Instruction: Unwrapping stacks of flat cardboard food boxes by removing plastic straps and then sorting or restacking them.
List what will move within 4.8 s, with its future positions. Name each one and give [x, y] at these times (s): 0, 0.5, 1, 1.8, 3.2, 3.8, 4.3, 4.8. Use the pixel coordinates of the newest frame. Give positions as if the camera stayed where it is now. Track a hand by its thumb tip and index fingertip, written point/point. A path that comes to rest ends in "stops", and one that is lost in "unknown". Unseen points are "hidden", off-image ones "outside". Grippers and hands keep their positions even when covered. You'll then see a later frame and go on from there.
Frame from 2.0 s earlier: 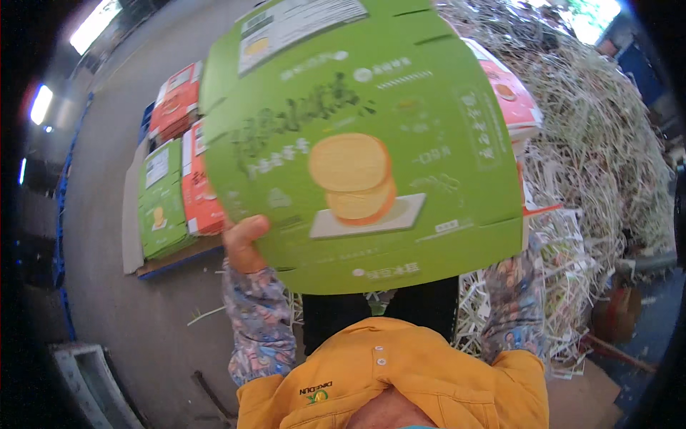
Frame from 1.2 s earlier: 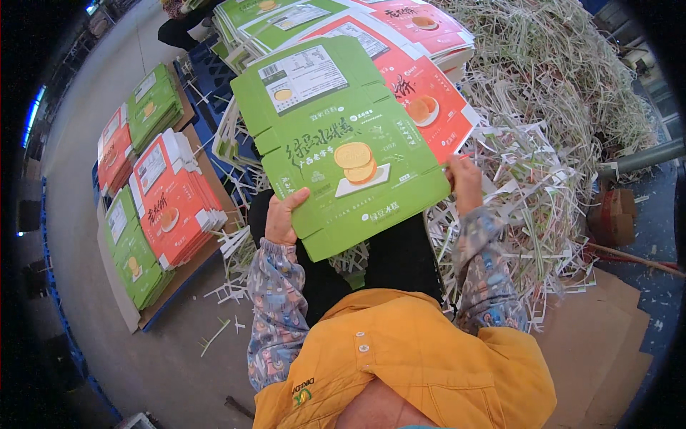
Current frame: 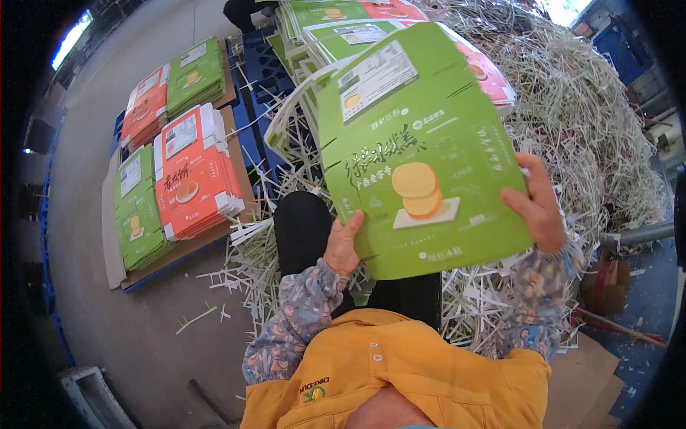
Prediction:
bundle of green flat box blanks: [416, 150] [456, 124] [451, 120] [364, 152] [74, 236] [138, 210] stops
bundle of red flat box blanks: [461, 130] [461, 130] [461, 130] [461, 130] [460, 120] [479, 119] [459, 120] [445, 129]
bunch of long white cardboard trim strips: [295, 97] [295, 97] [295, 97] [295, 97] [328, 97] [355, 102] [341, 101] [299, 90]
left hand: [361, 213]/[367, 201] [419, 183]/[437, 175] [406, 174]/[425, 168] [316, 248]/[341, 237] [63, 255]/[61, 256] [144, 247]/[142, 247] [147, 250]/[141, 260] [300, 182]/[305, 176]
right hand: [508, 193]/[509, 163] [541, 178]/[541, 127] [519, 134]/[507, 84] [441, 191]/[444, 167] [500, 189]/[497, 190] [503, 188]/[498, 190] [498, 189]/[489, 191] [499, 200]/[493, 193]

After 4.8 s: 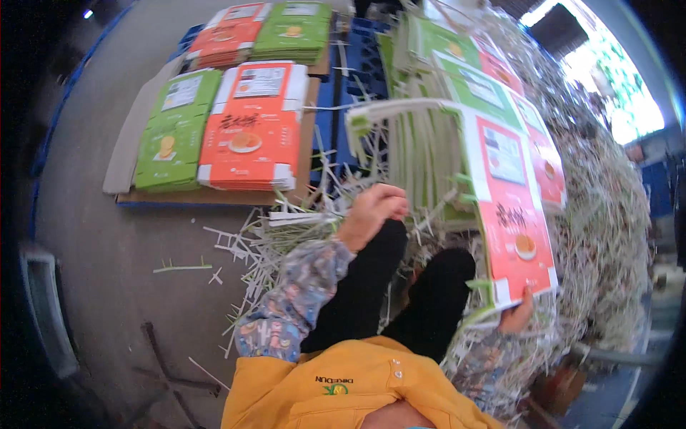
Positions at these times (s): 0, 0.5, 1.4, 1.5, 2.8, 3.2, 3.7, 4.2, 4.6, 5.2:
bundle of red flat box blanks: [512, 209] [506, 226] [516, 226] [513, 220] [497, 225] [506, 231] [500, 230] [511, 239] stops
bunch of long white cardboard trim strips: [407, 107] [455, 118] [475, 126] [474, 123] [471, 116] [476, 129] [458, 124] [444, 138] [442, 131] [436, 136]
left hand: [394, 202]/[396, 196] [481, 260]/[479, 256] [487, 245]/[485, 237] [486, 240]/[484, 233] [450, 245]/[451, 232] [475, 259]/[474, 251] [447, 281]/[442, 287] [321, 189]/[319, 186] [458, 224]/[443, 222] [427, 208]/[417, 207]
right hand: [529, 286]/[524, 278] [504, 295]/[502, 288] [524, 323]/[512, 322] [530, 333]/[518, 333] [526, 270]/[531, 269] [512, 307]/[502, 288] [505, 287]/[502, 287] [532, 298]/[530, 291] [524, 300]/[521, 295] [527, 301]/[525, 293]

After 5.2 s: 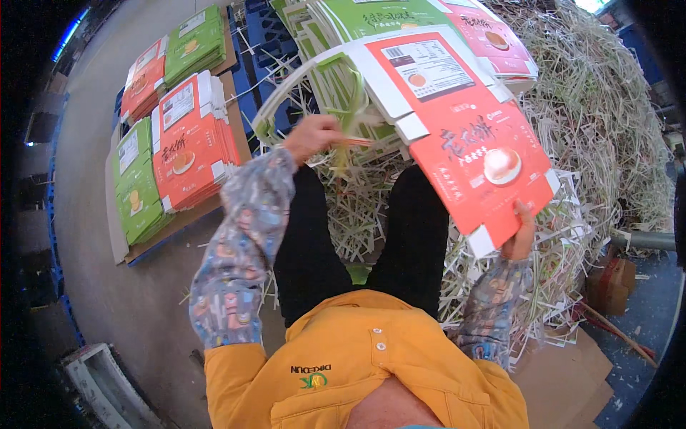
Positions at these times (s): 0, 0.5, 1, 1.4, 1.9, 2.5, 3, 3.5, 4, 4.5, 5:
bundle of red flat box blanks: [466, 134] [456, 150] [459, 151] [459, 161] [424, 155] [404, 165] [402, 167] [399, 171] [393, 176] stops
bunch of long white cardboard trim strips: [311, 64] [305, 89] [324, 72] outside [356, 35] [373, 40] [385, 46] [378, 49] [396, 52] [396, 52] [391, 55]
left hand: [345, 138]/[337, 141] [258, 92]/[248, 95] [322, 80]/[323, 74] outside [327, 110]/[316, 112] [341, 113]/[338, 111] [345, 111]/[346, 104] [345, 115]/[347, 111] stops
right hand: [519, 201]/[516, 192] [521, 210]/[517, 200] [521, 218]/[519, 203] [533, 226]/[528, 201] [470, 241]/[468, 231] [502, 155]/[500, 150] [471, 123]/[470, 122] [471, 141]/[475, 148] [509, 144]/[519, 142] [472, 200]/[471, 202] [509, 183]/[506, 192]

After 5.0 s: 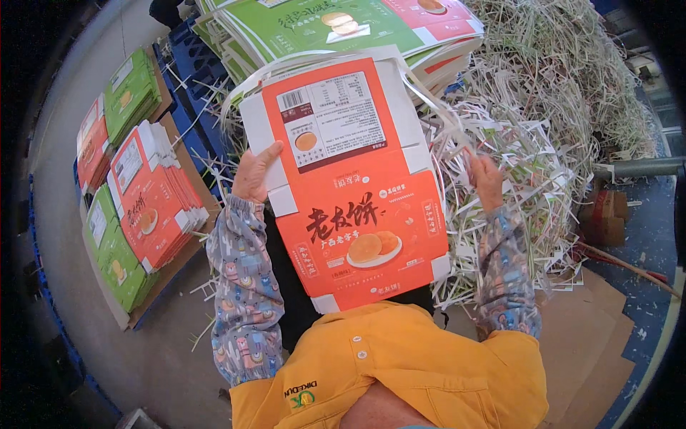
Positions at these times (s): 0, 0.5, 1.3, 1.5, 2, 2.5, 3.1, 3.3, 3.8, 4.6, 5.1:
bundle of red flat box blanks: [347, 190] [347, 189] [348, 188] [346, 193] [347, 193] [346, 190] [352, 202] [323, 192] [348, 195] [353, 202] [350, 203]
bunch of long white cardboard trim strips: [316, 54] [321, 56] [324, 56] [322, 58] [325, 58] [325, 55] [345, 1] [326, 12] hidden hidden hidden
left hand: [279, 144]/[280, 133] [279, 145]/[279, 135] [277, 144]/[279, 135] [283, 146]/[285, 135] [285, 144]/[285, 134] [284, 148]/[287, 136] [272, 198]/[276, 162] [231, 208]/[224, 175] [247, 194]/[239, 159] [263, 193]/[254, 156] [272, 190]/[269, 162]
right hand: [474, 158]/[473, 167] [453, 180]/[456, 175] [466, 171]/[470, 172] [499, 136]/[503, 140] [456, 69]/[454, 67] [442, 92]/[442, 92] outside [486, 24]/[486, 10] [477, 41]/[438, 34] [461, 21]/[450, 27] [451, 28]/[445, 38]

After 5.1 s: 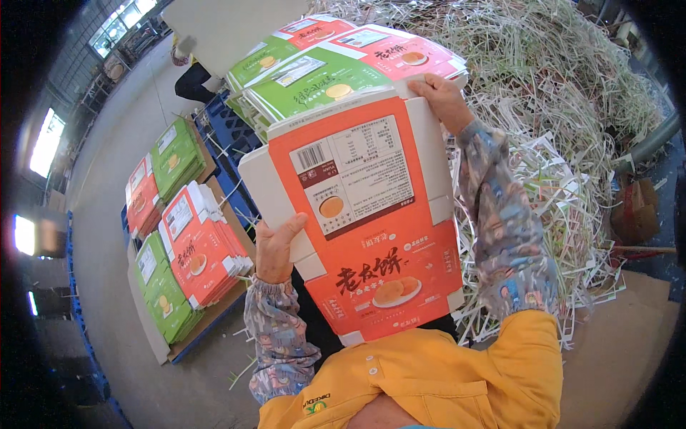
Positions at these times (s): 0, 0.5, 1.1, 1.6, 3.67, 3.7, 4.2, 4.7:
bundle of red flat box blanks: [362, 227] [356, 227] [341, 230] [286, 89] [186, 255] stops
bunch of white and green cardboard offcuts: hidden hidden hidden hidden [306, 175] [306, 175] [306, 175] [321, 214]
left hand: [302, 218]/[299, 200] [290, 230]/[279, 209] [283, 225]/[275, 203] [150, 68]/[156, 47] [204, 292]/[197, 292] [205, 291]/[199, 291] [203, 299]/[192, 311] [227, 240]/[222, 235]
right hand: [416, 78]/[417, 87] [463, 72]/[466, 68] [424, 148]/[414, 127] outside [325, 208]/[325, 211] [331, 209]/[332, 212] [356, 201]/[357, 188] [357, 212]/[358, 209]

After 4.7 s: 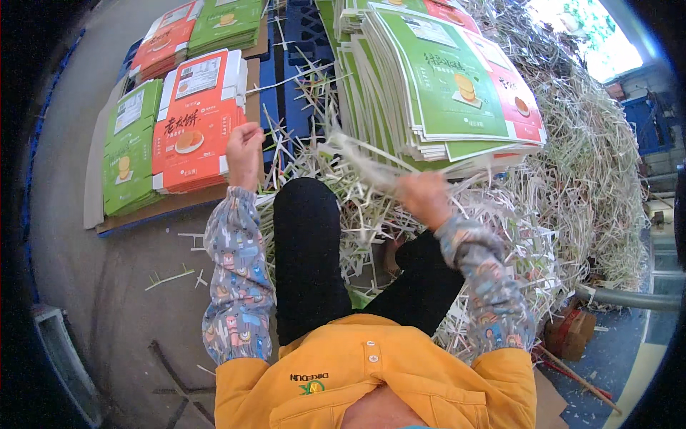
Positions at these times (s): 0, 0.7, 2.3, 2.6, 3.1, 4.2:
bunch of white and green cardboard offcuts: [381, 172] [401, 240] stops
left hand: [259, 132]/[254, 123] [407, 134]/[408, 123] [408, 134]/[407, 123] [407, 135]/[406, 125] [408, 135]/[409, 126] [419, 138]/[422, 129]
right hand: [408, 190]/[410, 188] [450, 144]/[446, 137] [442, 128]/[438, 133] [443, 132]/[436, 132] [446, 121]/[443, 125] [459, 127]/[455, 131]

